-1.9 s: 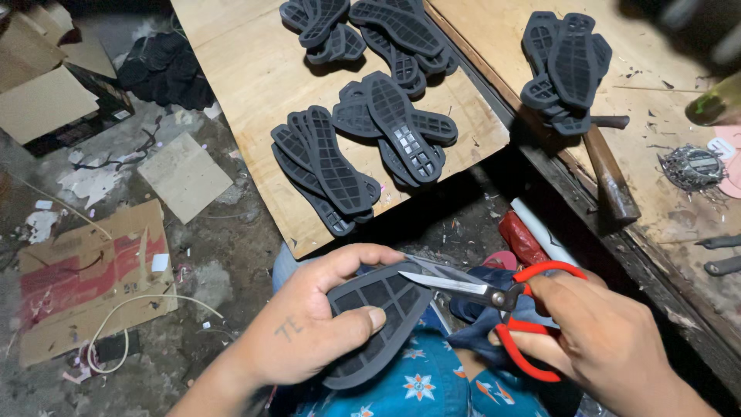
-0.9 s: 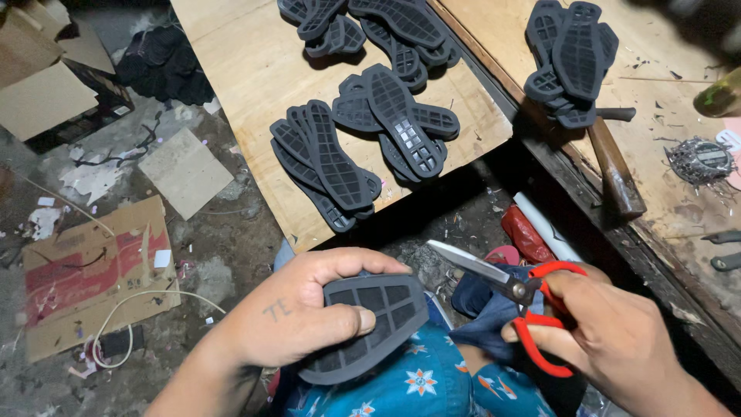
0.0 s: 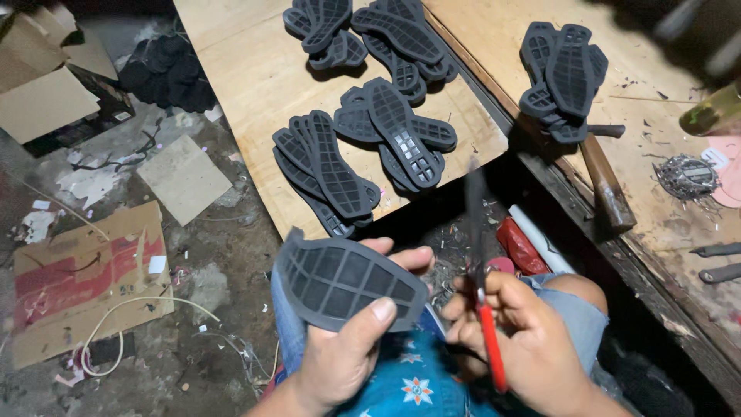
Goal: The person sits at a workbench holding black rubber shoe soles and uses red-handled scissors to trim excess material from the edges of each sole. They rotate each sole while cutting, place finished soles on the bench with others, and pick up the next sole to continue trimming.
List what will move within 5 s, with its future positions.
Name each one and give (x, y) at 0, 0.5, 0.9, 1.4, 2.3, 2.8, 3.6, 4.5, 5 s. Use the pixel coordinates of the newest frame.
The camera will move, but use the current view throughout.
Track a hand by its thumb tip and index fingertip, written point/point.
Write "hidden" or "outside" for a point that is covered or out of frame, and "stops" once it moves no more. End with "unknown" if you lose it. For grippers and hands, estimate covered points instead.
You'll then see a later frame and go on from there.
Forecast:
red-handled scissors: (479, 281) (471, 298) (472, 299) (471, 302) (467, 301) (466, 301) (463, 308) (450, 316) (481, 270)
black rubber shoe sole: (345, 284) (306, 282) (297, 277) (301, 276) (321, 279) (329, 285) (324, 251) (303, 281) (371, 278)
left hand: (387, 300)/(386, 242) (358, 289)/(342, 231) (357, 286)/(346, 229) (357, 284)/(347, 230) (378, 301)/(371, 247) (385, 306)/(379, 250) (335, 271)/(356, 223) (351, 283)/(329, 233) (426, 335)/(386, 241)
right hand: (458, 327)/(458, 285) (468, 338)/(495, 292) (475, 341)/(496, 294) (474, 351)/(492, 305) (476, 343)/(496, 295) (470, 345)/(493, 300) (458, 354)/(473, 304) (444, 363)/(455, 318) (453, 333)/(453, 293)

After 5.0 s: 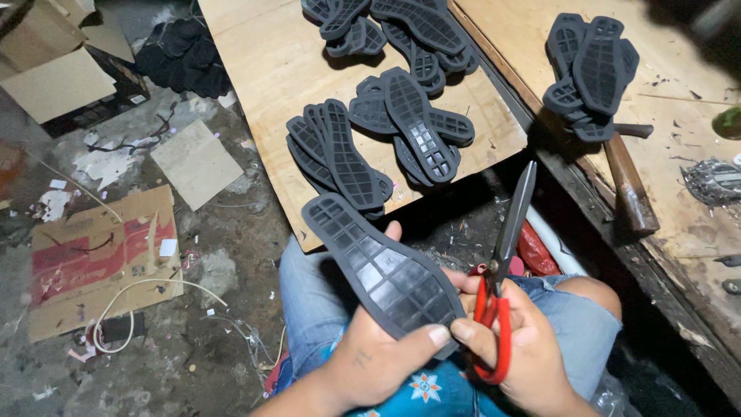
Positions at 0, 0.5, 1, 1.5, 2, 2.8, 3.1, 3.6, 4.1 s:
red-handled scissors: (494, 269) (474, 278) (461, 278) (480, 290) (481, 290) (477, 310) (477, 309) (497, 295) (492, 299)
black rubber shoe sole: (382, 272) (363, 269) (370, 275) (382, 275) (375, 273) (379, 283) (379, 280) (423, 290) (426, 281)
left hand: (438, 333)/(400, 235) (364, 269)/(378, 235) (362, 274)/(366, 222) (338, 242)/(353, 205) (354, 283)/(368, 213) (337, 281)/(369, 222) (348, 288)/(371, 227) (425, 328)/(444, 276) (412, 293)/(427, 257)
right hand: (462, 332)/(464, 291) (446, 340)/(449, 304) (443, 336)/(443, 306) (457, 349)/(451, 316) (471, 352)/(484, 296) (470, 356)/(487, 309) (470, 353)/(489, 305) (506, 365)/(465, 302) (463, 358)/(461, 288)

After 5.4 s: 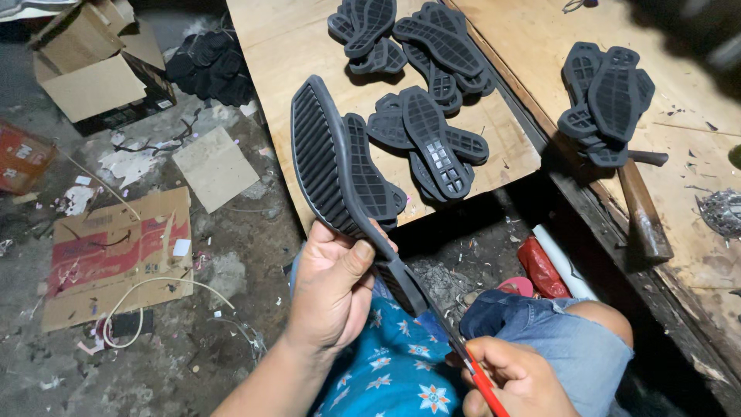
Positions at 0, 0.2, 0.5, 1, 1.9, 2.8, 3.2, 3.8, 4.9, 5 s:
red-handled scissors: (459, 347) (458, 348) (458, 346) (459, 343) (525, 267) (571, 286) (568, 293) (560, 287) (551, 284) (549, 282)
black rubber shoe sole: (347, 203) (347, 204) (351, 204) (376, 222) (450, 299) (459, 257) (455, 264) (457, 244) (464, 254) (465, 254)
left hand: (369, 244)/(363, 213) (370, 247)/(366, 220) (380, 259)/(377, 229) (391, 267)/(389, 231) (435, 263)/(442, 245) (414, 263)/(476, 189) (413, 278)/(468, 194) (422, 246)/(472, 186) (452, 279)/(474, 220) (451, 279)/(477, 222)
right hand: (465, 399)/(460, 372) (464, 399)/(465, 371) (466, 402)/(460, 361) (461, 396)/(462, 363) (484, 334)/(465, 292) (534, 345)/(583, 284) (544, 349)/(582, 299) (537, 339)/(575, 300) (526, 334)/(559, 289) (530, 331)/(563, 288)

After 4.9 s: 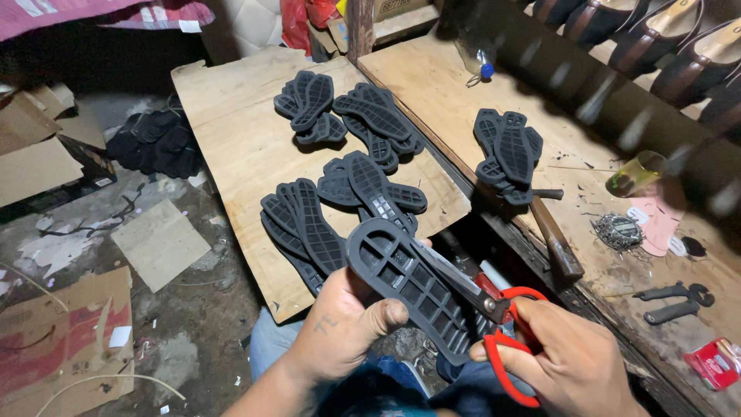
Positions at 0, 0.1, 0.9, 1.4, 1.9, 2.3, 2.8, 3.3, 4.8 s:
red-handled scissors: (492, 307) (491, 306) (488, 308) (486, 311) (494, 306) (474, 318) (462, 310) (454, 329) (448, 338)
black rubber shoe sole: (411, 287) (411, 287) (409, 303) (406, 312) (395, 329) (377, 284) (380, 297) (355, 296) (356, 300)
left hand: (402, 309)/(416, 258) (402, 309)/(419, 259) (408, 332)/(417, 280) (397, 343)/(421, 296) (372, 329)/(421, 303) (301, 247)/(363, 226) (355, 293)/(377, 241) (342, 309)/(363, 262) (377, 345)/(401, 308)
right hand: (480, 357)/(500, 311) (484, 354)/(503, 309) (484, 357)/(504, 316) (481, 361)/(496, 315) (492, 353)/(504, 315) (459, 371)/(442, 318) (448, 363)/(437, 324) (453, 376)/(472, 334) (448, 381)/(472, 346)

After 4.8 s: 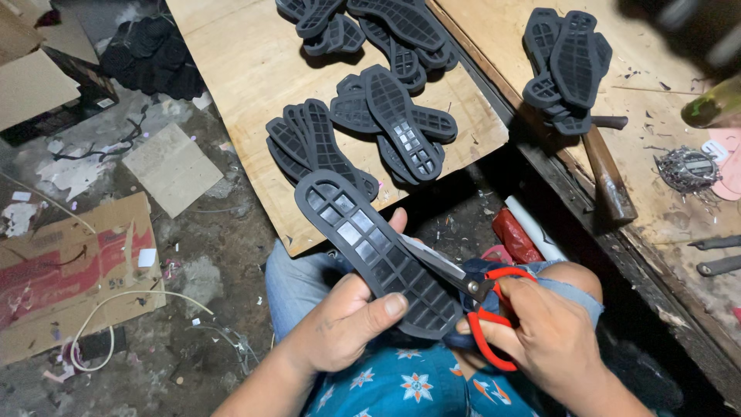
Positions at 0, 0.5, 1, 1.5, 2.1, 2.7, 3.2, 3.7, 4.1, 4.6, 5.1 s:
red-handled scissors: (474, 286) (471, 284) (539, 262) (559, 273) (560, 276) (552, 262) (503, 255) (457, 316) (467, 280) (492, 270) (498, 272)
black rubber shoe sole: (377, 255) (378, 250) (376, 253) (278, 105) (259, 74) (250, 99) stops
black rubber shoe sole: (325, 141) (325, 141) (325, 141) (325, 141) (325, 141) (330, 154) (353, 216) (390, 296) (397, 294) (421, 327) (422, 326)
left hand: (400, 301)/(426, 258) (413, 308)/(435, 269) (381, 255)/(376, 223) (270, 108)/(264, 86) (251, 98)/(241, 84) (330, 195)/(321, 170) (339, 242)/(335, 183) (337, 221)/(404, 212) (344, 226)/(397, 194) (367, 262)/(413, 215) (366, 257)/(415, 217)
right hand: (470, 329)/(500, 296) (465, 329)/(495, 296) (526, 288)/(558, 274) (544, 290)/(562, 280) (539, 271)/(558, 272) (533, 279)/(550, 261) (495, 275)/(486, 260) (491, 342)/(438, 309) (450, 325)/(451, 276) (476, 310)/(505, 272) (480, 316)/(511, 276)

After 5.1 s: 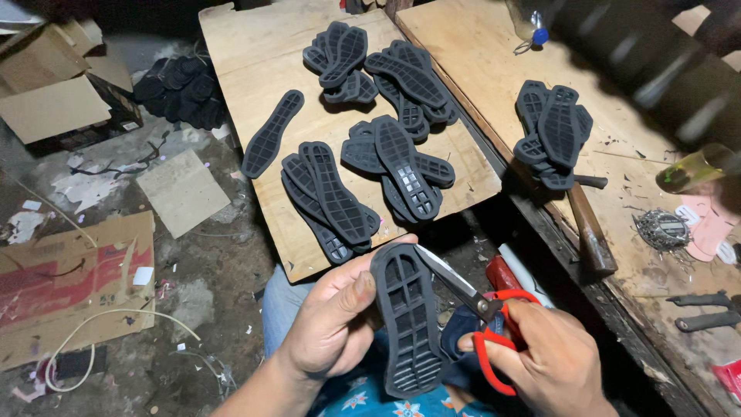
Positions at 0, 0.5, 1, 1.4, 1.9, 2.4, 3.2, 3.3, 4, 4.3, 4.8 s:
red-handled scissors: (484, 306) (493, 308) (494, 312) (496, 315) (498, 321) (499, 330) (474, 289) (479, 271) (478, 315) (491, 286) (486, 294)
black rubber shoe sole: (408, 319) (388, 334) (379, 347) (369, 351) (363, 357) (362, 364) (413, 287) (423, 299) (420, 334) (354, 318) (352, 330)
left hand: (364, 275)/(410, 246) (363, 271)/(417, 254) (371, 276)/(419, 292) (370, 277)/(420, 291) (369, 277)/(417, 301) (382, 290)/(420, 326) (421, 320)/(407, 258) (430, 328)/(418, 269) (375, 290)/(394, 245) (349, 226)/(407, 224) (353, 239)/(408, 243)
right hand: (466, 347)/(496, 311) (478, 351)/(512, 310) (483, 354)/(516, 313) (487, 357)/(519, 309) (498, 356)/(525, 313) (496, 367)/(526, 323) (485, 331)/(454, 312) (483, 320)/(449, 302) (458, 364)/(489, 307) (488, 328)/(514, 285) (487, 339)/(512, 304)

